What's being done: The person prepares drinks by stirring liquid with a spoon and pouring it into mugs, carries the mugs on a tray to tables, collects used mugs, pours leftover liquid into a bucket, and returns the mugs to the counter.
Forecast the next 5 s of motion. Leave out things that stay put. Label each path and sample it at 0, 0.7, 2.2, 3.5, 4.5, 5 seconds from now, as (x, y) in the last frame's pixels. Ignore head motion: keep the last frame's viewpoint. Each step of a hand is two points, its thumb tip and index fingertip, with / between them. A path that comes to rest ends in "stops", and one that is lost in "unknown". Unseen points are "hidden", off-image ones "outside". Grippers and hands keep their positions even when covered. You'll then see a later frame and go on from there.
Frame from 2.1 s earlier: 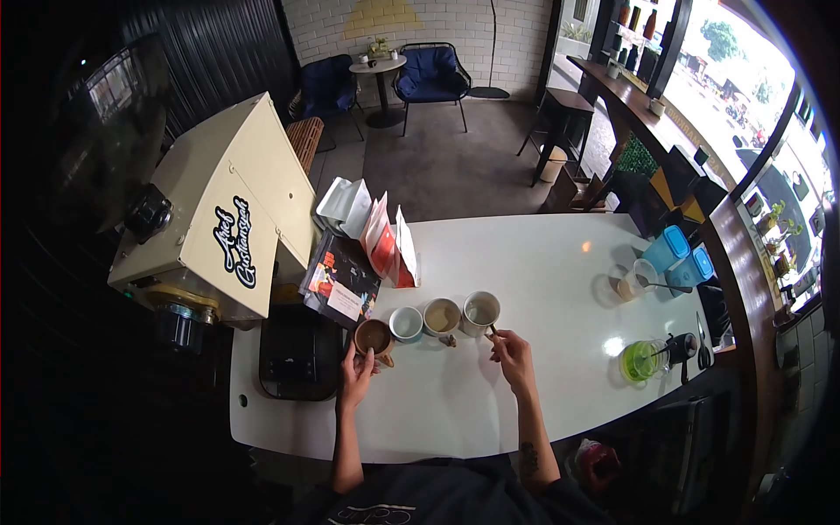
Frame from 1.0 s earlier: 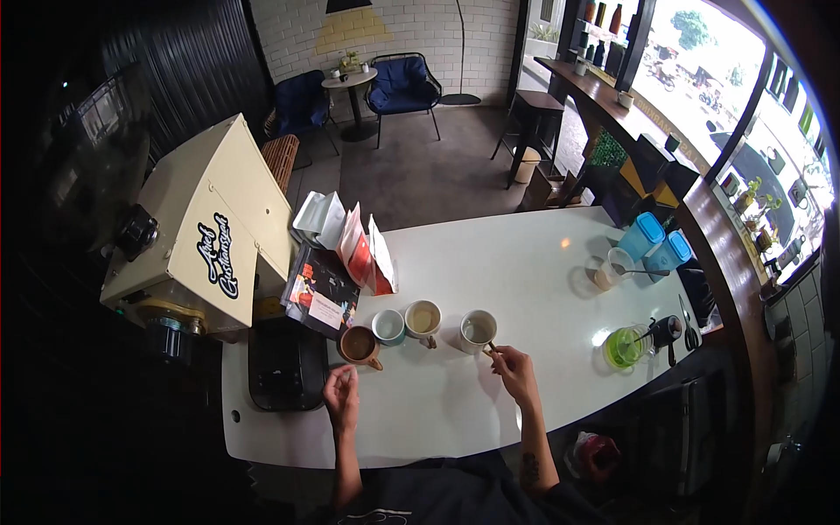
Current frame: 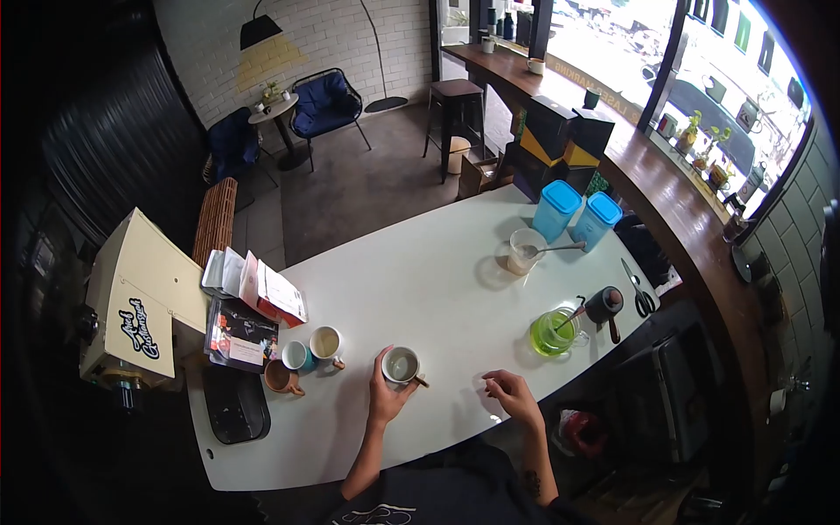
pale mug with gold handle: (400, 366) (437, 334) (499, 343) stops
metal spoon: (568, 319) (568, 319) (568, 319) (546, 324) (547, 338) (551, 339)
left hand: (418, 382)/(392, 347) (456, 348)/(430, 320) (512, 364)/(499, 325) stops
right hand: (488, 380)/(484, 378) (519, 383)/(513, 370) (578, 324)/(578, 330) (562, 321)/(566, 330) (555, 319)/(558, 320) (564, 327)/(571, 328)

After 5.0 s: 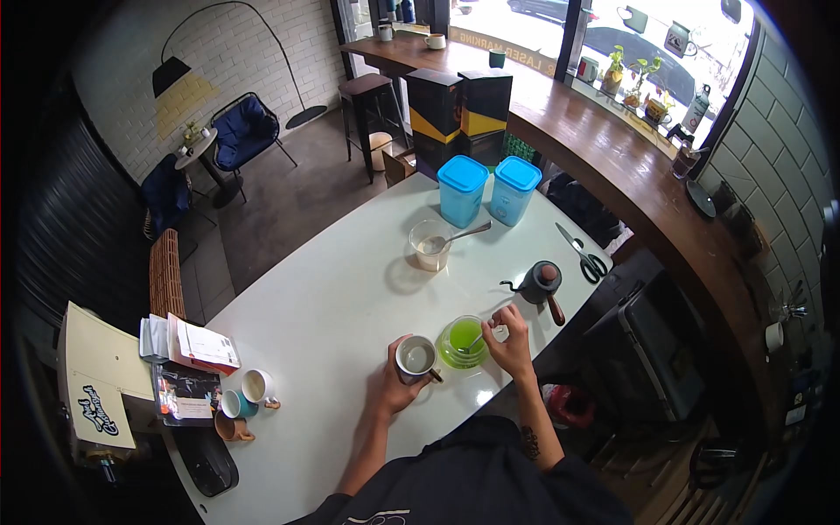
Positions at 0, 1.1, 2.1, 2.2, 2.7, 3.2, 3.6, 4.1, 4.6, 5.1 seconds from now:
right hand: (486, 325)/(495, 324) (483, 326)/(486, 322) (480, 325)/(482, 321) (475, 326)/(477, 323) (485, 330)/(488, 327) (469, 334)/(470, 328) (485, 328)/(487, 324) (471, 337)/(472, 332) (483, 323)/(486, 319) (482, 336)/(483, 332)

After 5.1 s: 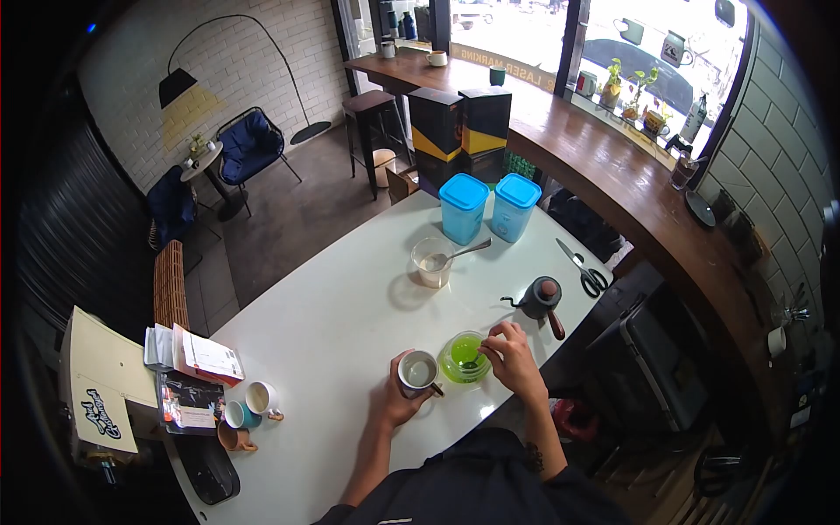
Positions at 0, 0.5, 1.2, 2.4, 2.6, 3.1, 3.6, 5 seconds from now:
metal spoon: (474, 358) (464, 347) (474, 343) (469, 349) (469, 350) (472, 348) (475, 349) (478, 342)

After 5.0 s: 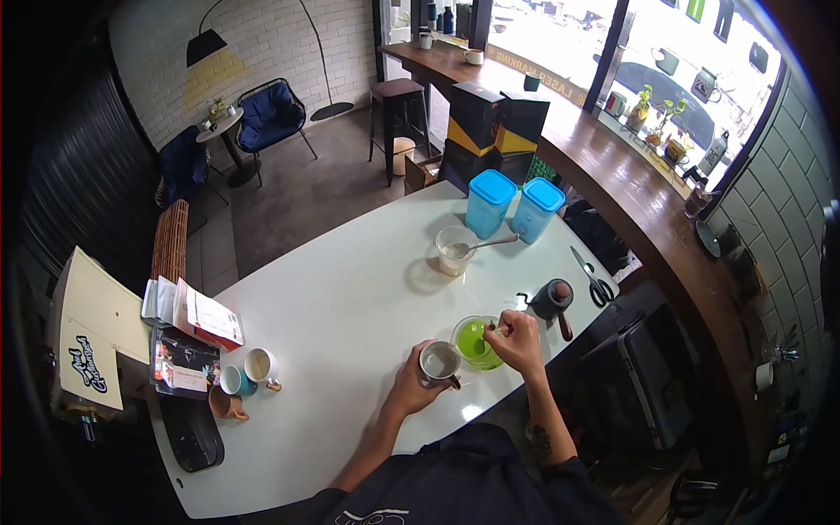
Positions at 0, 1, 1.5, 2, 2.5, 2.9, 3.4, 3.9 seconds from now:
right hand: (489, 327)/(510, 334) (482, 331)/(506, 330) (465, 337)/(482, 327) (470, 329)/(490, 321) (474, 329)/(495, 321) (473, 330)/(491, 321) (474, 334)/(491, 322) (471, 335)/(487, 327)

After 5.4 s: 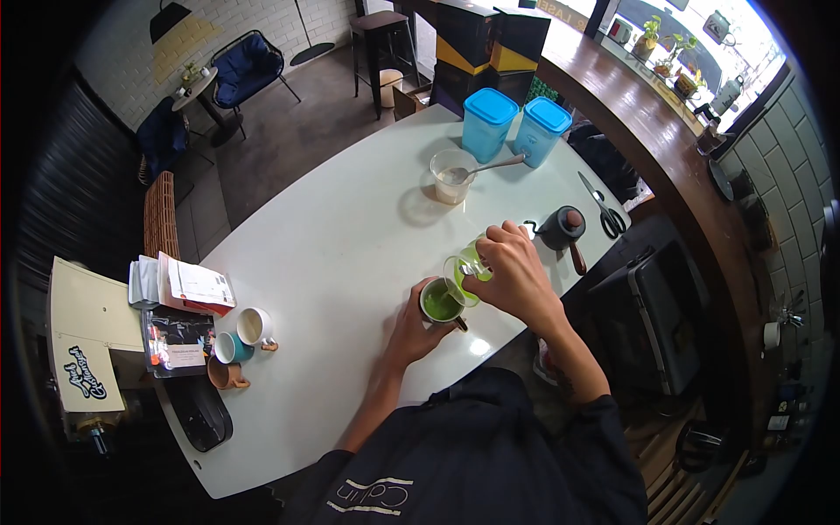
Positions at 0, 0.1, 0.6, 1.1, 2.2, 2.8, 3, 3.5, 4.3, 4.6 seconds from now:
glass pitcher: (470, 272) (470, 271) (498, 283) (541, 287) (498, 262) stops
metal spoon: hidden hidden (510, 272) (556, 285) (510, 260) stops
left hand: (461, 321)/(436, 280) (460, 321)/(435, 280) (458, 324)/(435, 281) (459, 325)/(435, 280) (453, 333)/(431, 288) (445, 338)/(421, 291) (419, 363)/(400, 328) (483, 456)/(483, 454) outside outside
right hand: (472, 279)/(486, 263) (473, 277)/(489, 263) (514, 269)/(530, 278) (566, 275)/(572, 293) (520, 255)/(524, 274) (540, 274)/(552, 277) (562, 332)/(563, 338) (548, 502)/(546, 502) outside outside

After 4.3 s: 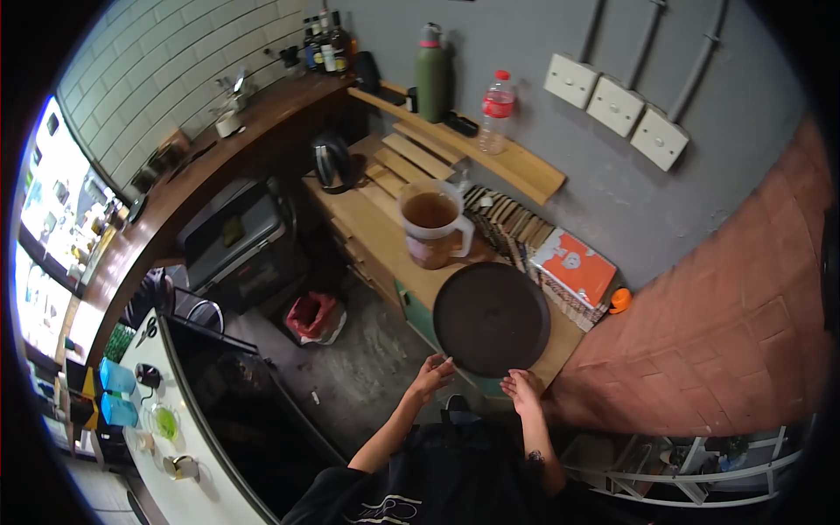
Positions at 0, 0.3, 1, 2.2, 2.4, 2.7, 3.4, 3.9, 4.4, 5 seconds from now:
pale mug with gold handle: (181, 466) (181, 466) (181, 466) (181, 466) (181, 466) (178, 467) (177, 475) (188, 470) (217, 479) outside
round dark serving tray: (491, 319) (491, 320) (356, 382) (253, 496) (247, 495) (243, 496) (230, 486) (209, 462) (215, 469) outside
left hand: (449, 358)/(442, 354) (459, 346)/(457, 350) (308, 428)/(328, 424) outside/(284, 522) outside/(279, 521) outside/(273, 520) (272, 520)/(260, 511) (251, 509)/(239, 497) (257, 515)/(245, 504) outside
right hand: (513, 372)/(510, 371) (536, 371)/(533, 371) (416, 345)/(417, 347) (193, 445)/(187, 443) (184, 456)/(178, 453) (180, 463)/(189, 463) (173, 463)/(180, 458) (180, 453)/(185, 447) (154, 418)/(147, 413) (208, 505)/(214, 506)

